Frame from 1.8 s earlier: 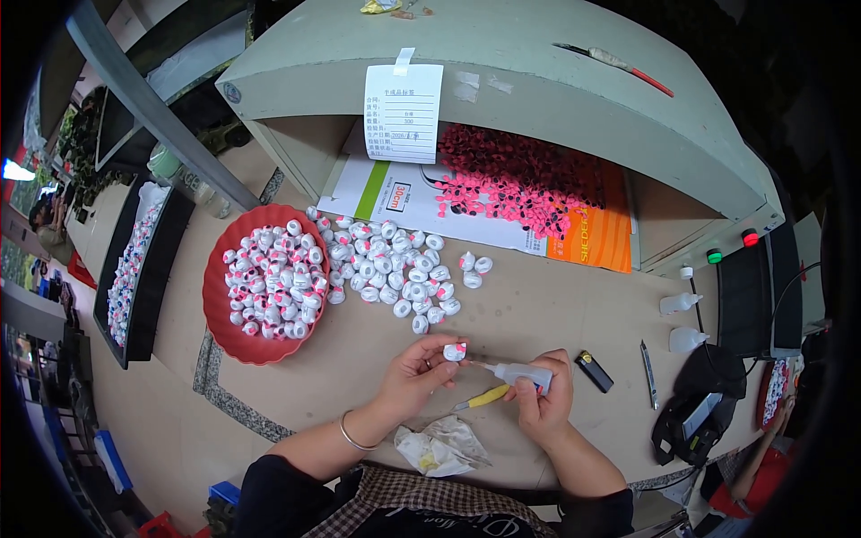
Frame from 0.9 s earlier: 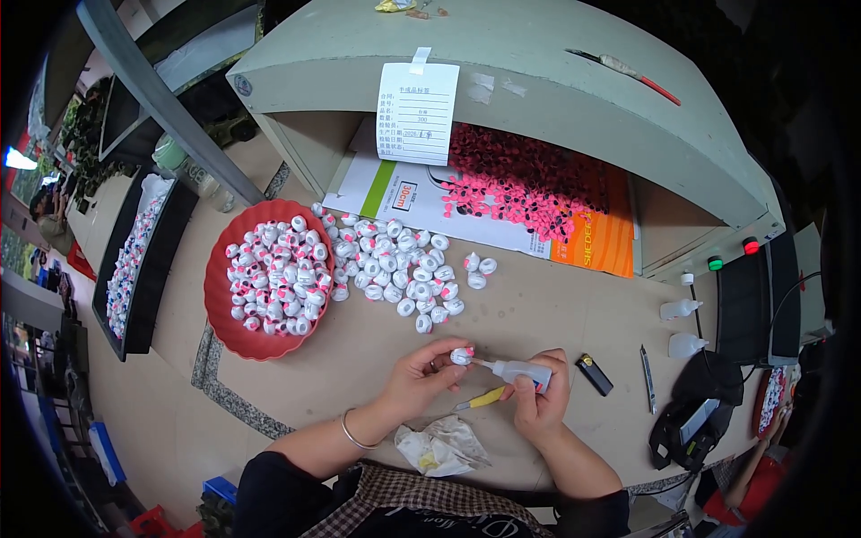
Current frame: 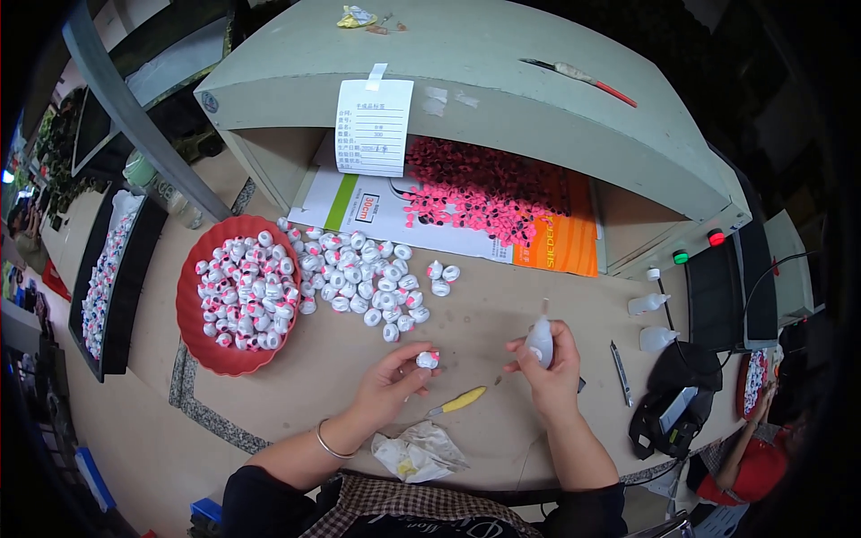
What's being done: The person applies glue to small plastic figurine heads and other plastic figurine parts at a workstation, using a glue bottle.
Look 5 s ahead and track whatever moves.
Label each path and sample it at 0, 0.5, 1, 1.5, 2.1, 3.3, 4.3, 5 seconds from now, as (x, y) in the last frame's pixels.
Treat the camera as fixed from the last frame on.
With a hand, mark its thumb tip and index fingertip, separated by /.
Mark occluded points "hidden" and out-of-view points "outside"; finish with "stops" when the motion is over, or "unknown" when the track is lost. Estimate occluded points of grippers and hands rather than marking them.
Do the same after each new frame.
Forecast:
clear glue bottle: (540, 342) (499, 255) (488, 373) (494, 383) (477, 377) (502, 358) (514, 369) (492, 370)
white and pink figurine head: (428, 359) (431, 360) (448, 377) (440, 370) (440, 370) hidden hidden hidden
small pink and black figurine part: hidden hidden (467, 362) (449, 380) (447, 372) hidden hidden hidden
left hand: (427, 375)/(430, 346) (427, 376)/(431, 346) (443, 390)/(454, 361) (437, 384)/(442, 356) (432, 382)/(443, 357) (409, 339)/(406, 317) (418, 363)/(432, 344) (416, 357)/(427, 338)
right hand: (527, 341)/(534, 329) (507, 264)/(511, 249) (464, 368)/(467, 359) (461, 383)/(461, 376) (449, 377)/(454, 366) (479, 356)/(484, 338) (529, 372)/(528, 357) (489, 374)/(497, 360)

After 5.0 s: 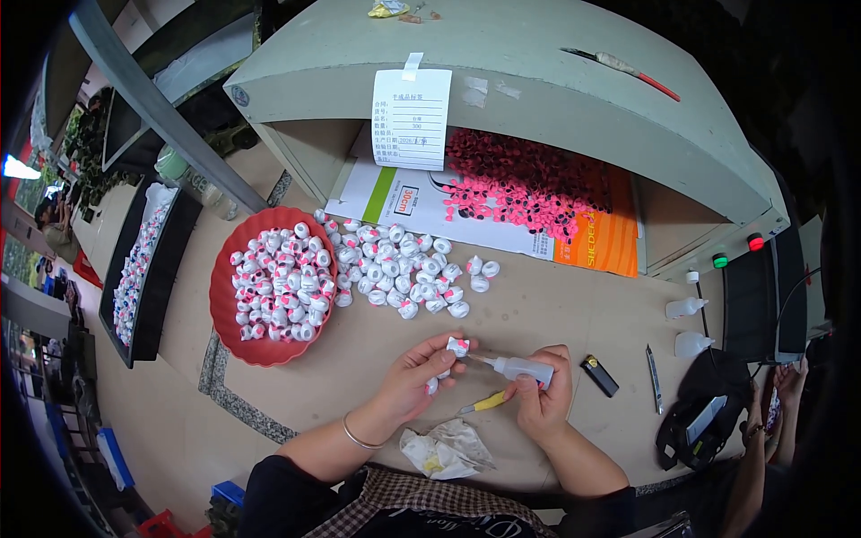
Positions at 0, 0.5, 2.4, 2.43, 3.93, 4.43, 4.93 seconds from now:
clear glue bottle: (523, 370) (521, 367) (524, 373) (524, 373) (541, 365) (511, 368) (502, 373)
white and pink figurine head: (457, 346) (458, 347) (458, 349) (458, 349) (471, 357) (471, 364) (465, 364)
small pink and black figurine part: hidden hidden hidden hidden (496, 363) (475, 369) (467, 370)
left hand: (448, 353)/(460, 334) (449, 354)/(460, 337) (454, 366)/(457, 337) (454, 366)/(456, 336) (464, 372)/(471, 344) (464, 378)/(471, 348) (459, 375)/(469, 351)
right hand: (521, 373)/(530, 359) (515, 373)/(526, 358) (518, 376)/(530, 364) (518, 375)/(530, 363) (508, 369)/(510, 362) (482, 373)/(487, 365) (475, 376)/(481, 362)

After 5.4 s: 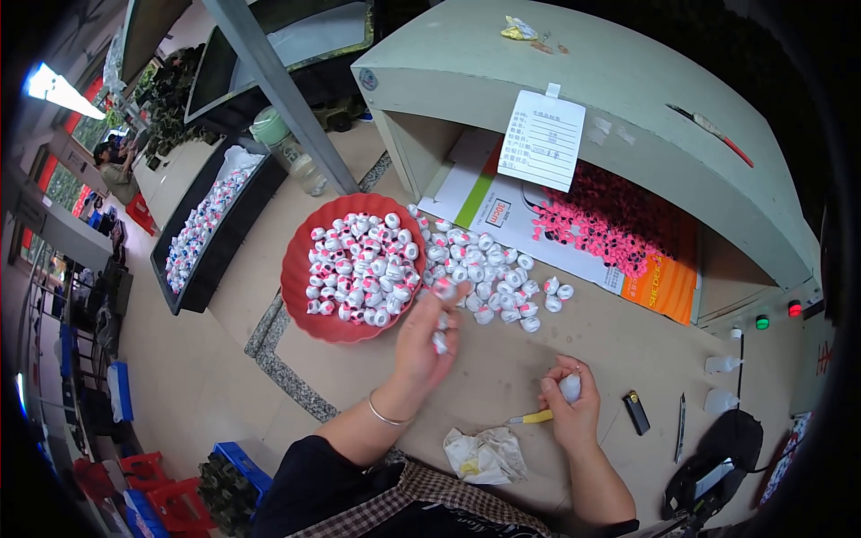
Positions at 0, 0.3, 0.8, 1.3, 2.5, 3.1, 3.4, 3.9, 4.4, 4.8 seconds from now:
clear glue bottle: (570, 387) (582, 369) (564, 383) (578, 389) (579, 389) (576, 393) (578, 391) (571, 394) (609, 369) (614, 269)
white and pink figurine head: hidden (478, 326) (527, 368) (524, 364) stops
white and pink figurine head: (440, 343) (470, 355) (499, 396) stops
left hand: (449, 305)/(465, 294) (475, 323)/(490, 308) (519, 372)/(533, 357) (517, 374)/(529, 349) stops
right hand: (545, 383)/(556, 359) (568, 375)/(580, 353) (560, 390)/(567, 361) (577, 397)/(586, 377) (574, 391)/(584, 382) (571, 395)/(582, 384) (572, 394)/(584, 384) (566, 396)/(578, 385) (600, 375)/(611, 362) (614, 277)/(618, 264)

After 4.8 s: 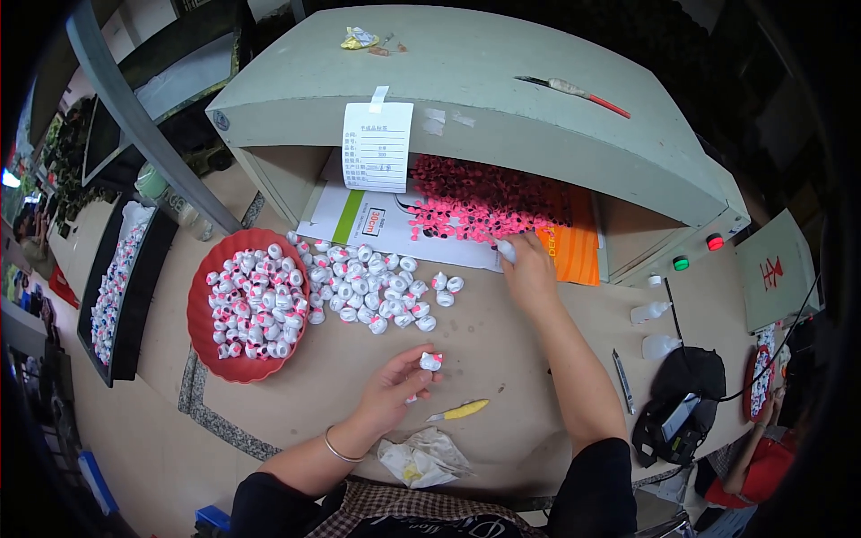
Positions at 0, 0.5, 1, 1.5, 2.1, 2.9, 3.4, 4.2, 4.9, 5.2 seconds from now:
clear glue bottle: (506, 250) (540, 279) (488, 376) (478, 378) (484, 374) (478, 367) (527, 359) (496, 380) stops
white and pink figurine head: (430, 360) (433, 365) (445, 372) (443, 371) (369, 328) hidden hidden hidden hidden hidden
white and pink figurine head: (412, 398) hidden hidden hidden (367, 376) (435, 372) (438, 372) (434, 362) stops
small pink and black figurine part: hidden (515, 272) (450, 379) (447, 375) hidden hidden hidden hidden hidden hidden
left hand: (426, 375)/(430, 348) (429, 381)/(434, 352) (439, 388)/(444, 357) (434, 381)/(443, 357) (357, 338)/(361, 315) (431, 378)/(438, 353) (431, 377)/(439, 352) (430, 377)/(433, 347) stops
right hand: (507, 257)/(509, 245) (521, 285)/(524, 275) (457, 382)/(461, 379) (452, 381)/(453, 365) (456, 376)/(463, 352) (474, 377)/(477, 346) (538, 359)/(532, 345) (497, 385)/(504, 370) stops

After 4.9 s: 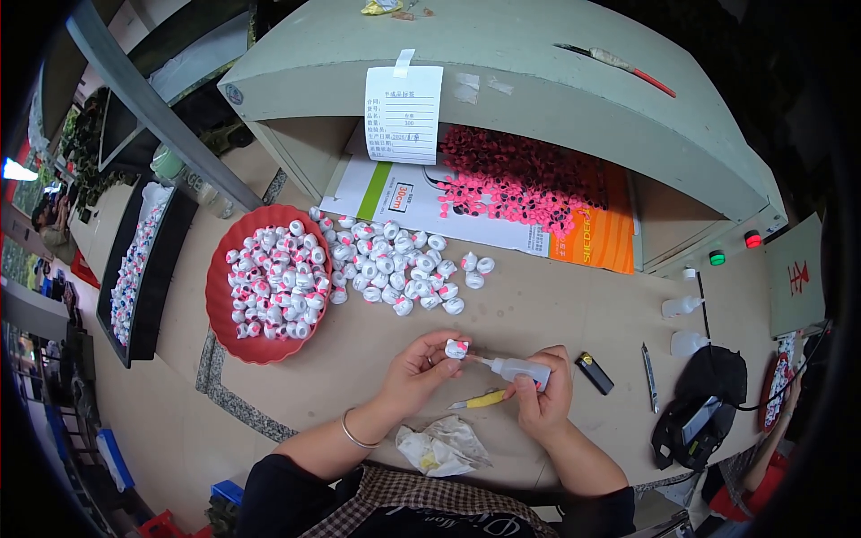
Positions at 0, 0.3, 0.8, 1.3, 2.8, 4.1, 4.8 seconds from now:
clear glue bottle: (521, 371) (525, 370) (520, 373) (517, 371) (559, 243) (505, 367) (509, 367)
white and pink figurine head: (456, 348) (452, 346) (454, 349) (458, 351) (453, 351) (468, 362) (408, 327)
left hand: (453, 364)/(457, 334) (452, 363)/(453, 335) (454, 363)/(456, 333) (458, 366)/(460, 336) (455, 369)/(457, 339) (461, 376)/(471, 350) (401, 339)/(407, 309)
right hand: (519, 374)/(528, 363) (520, 375)/(531, 365) (516, 376)/(527, 366) (513, 376)/(524, 363) (559, 248)/(561, 235) (475, 371)/(482, 360) (482, 361)/(492, 338)

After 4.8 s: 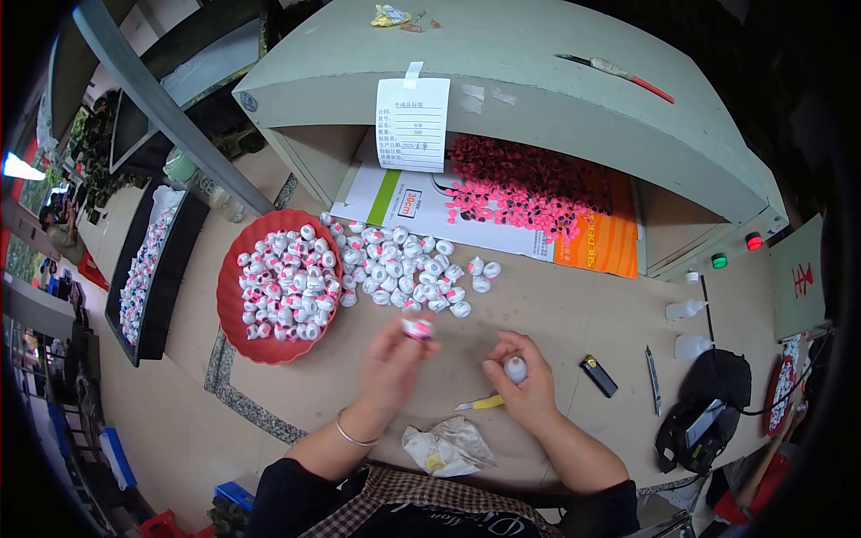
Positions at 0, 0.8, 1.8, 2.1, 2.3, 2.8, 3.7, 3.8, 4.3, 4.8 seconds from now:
clear glue bottle: (515, 369) (535, 356) (584, 404) (532, 459) (563, 416) (497, 359) (534, 371) (536, 373) (533, 377) (528, 375)
handful of white figurine heads: hidden hidden (431, 367) (445, 368) (450, 375) (457, 388) (454, 356) stops
white and pink figurine head: hidden hidden (530, 450) (535, 428) (539, 412) (477, 371) hidden hidden hidden hidden
left hand: (410, 340)/(416, 311) (449, 325)/(433, 302) (430, 360)/(443, 351) (440, 357)/(455, 355) (448, 352)/(472, 361) (462, 357)/(486, 361) (456, 355)/(465, 335) stops
right hand: (489, 363)/(498, 340) (511, 352)/(517, 332) (561, 405)/(565, 388) (526, 455)/(524, 442) (533, 423)/(535, 405) (474, 381)/(478, 351) (536, 377)/(542, 362) (539, 375)/(539, 365) (530, 382)/(539, 365) (525, 378)/(537, 363)

